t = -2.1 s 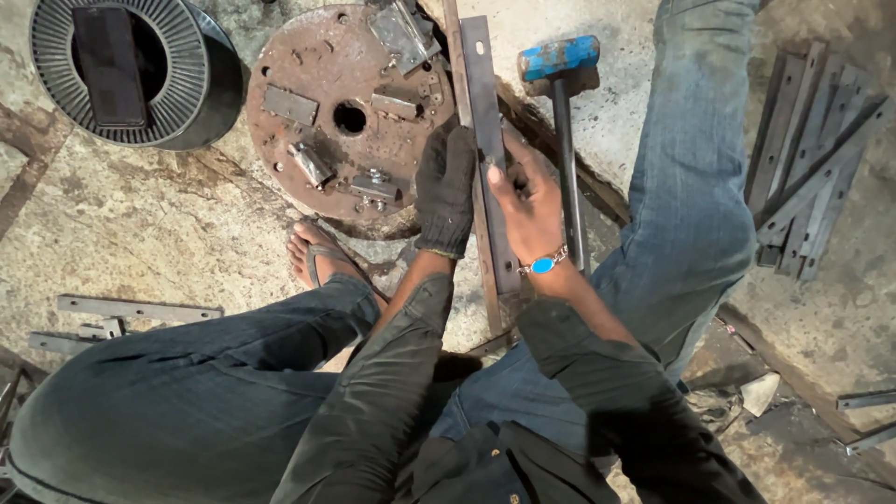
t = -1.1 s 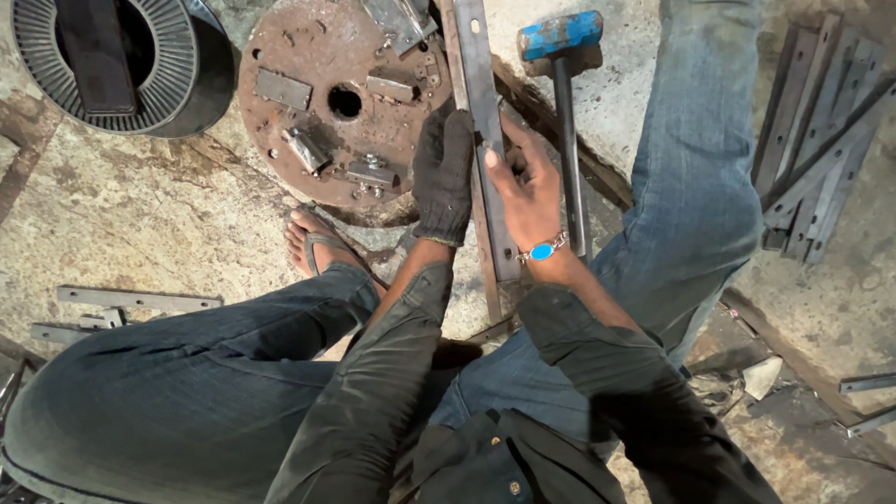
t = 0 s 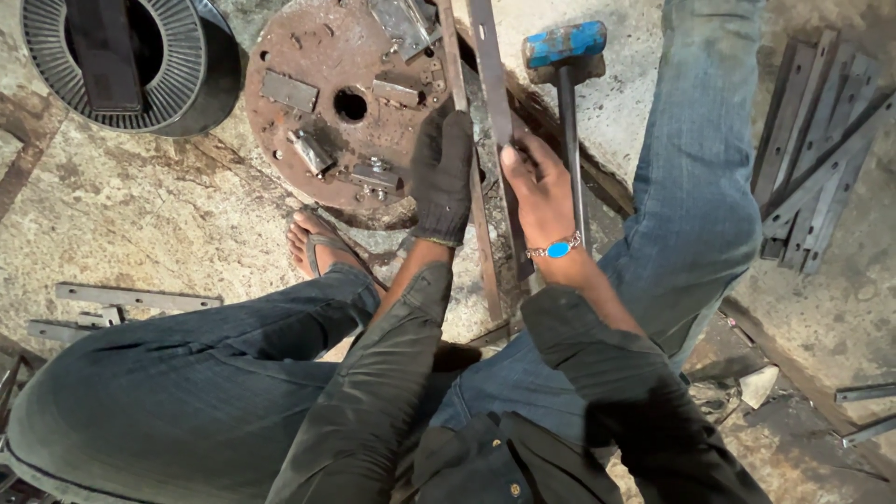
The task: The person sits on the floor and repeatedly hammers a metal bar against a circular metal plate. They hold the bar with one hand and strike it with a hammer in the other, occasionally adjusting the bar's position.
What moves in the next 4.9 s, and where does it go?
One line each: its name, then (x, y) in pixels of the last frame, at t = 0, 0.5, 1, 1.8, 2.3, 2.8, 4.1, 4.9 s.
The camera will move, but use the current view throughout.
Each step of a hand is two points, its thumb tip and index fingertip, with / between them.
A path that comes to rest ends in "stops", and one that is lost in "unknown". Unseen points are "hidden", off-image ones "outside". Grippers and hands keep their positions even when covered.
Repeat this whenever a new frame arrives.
grey flat metal bar with holes: (501, 129) (498, 147) (500, 143) (510, 143) (509, 139) (502, 141) stops
long rusty metal bar: (470, 154) (480, 160) (483, 161) (474, 159) (479, 159) (486, 162) stops
left hand: (456, 120)/(458, 109) (467, 126)/(470, 108) (471, 126)/(471, 110) (462, 120)/(466, 105) (467, 119)/(470, 106) (472, 122)/(473, 108) (476, 125)/(478, 113) (477, 126)/(478, 114)

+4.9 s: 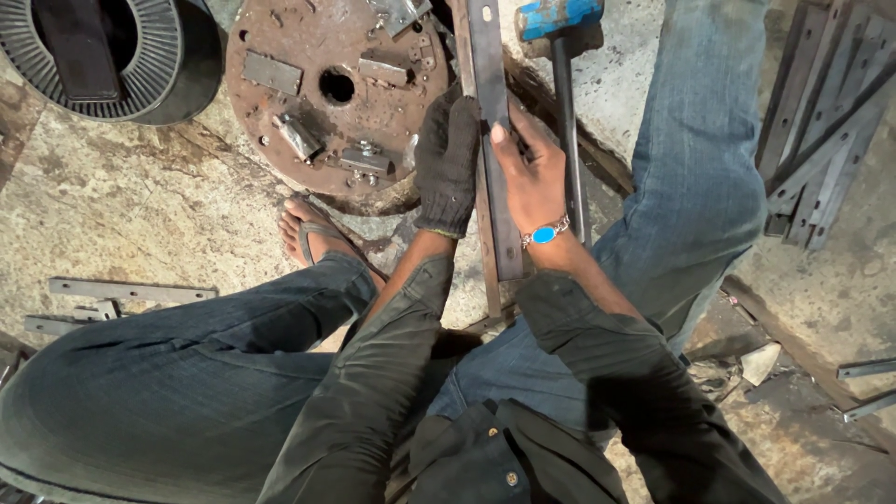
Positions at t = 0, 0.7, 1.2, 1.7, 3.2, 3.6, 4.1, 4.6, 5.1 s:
grey flat metal bar with holes: (496, 126) (519, 105) (496, 146) (478, 103) (408, 120) (405, 133) (408, 150) (411, 148) (409, 138)
long rusty metal bar: (479, 147) (476, 153) (467, 180) (459, 206) stops
blue-headed hammer: (564, 92) (564, 92) (564, 92) (564, 92) (478, 100) (457, 104) (449, 105) (464, 113) (459, 98)
left hand: (468, 106)/(470, 93) (492, 158)/(471, 134) (563, 117)/(546, 87) (462, 165)/(458, 160) (404, 169)/(391, 162) (395, 175)/(391, 167) (383, 196)/(385, 195) (383, 195)/(384, 193) (393, 171)/(391, 168)
right hand: (495, 130)/(505, 98) (519, 104)/(533, 80) (496, 128)/(522, 99) (466, 138)/(482, 129) (481, 144)/(506, 146) (462, 143)/(496, 140) (461, 141)/(495, 130) (474, 152)/(501, 155) (460, 137)/(492, 128)

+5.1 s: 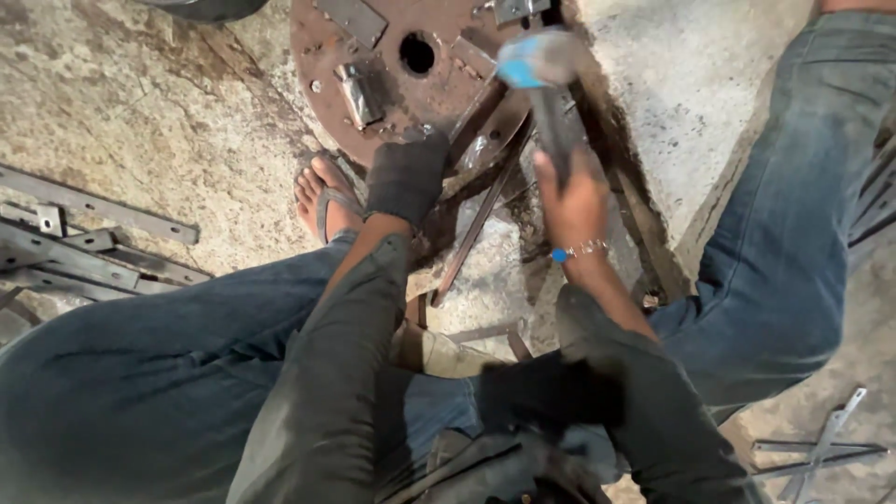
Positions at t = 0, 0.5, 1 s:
left hand: (439, 156)/(435, 151) (455, 136)/(455, 131) (447, 172)/(433, 158)

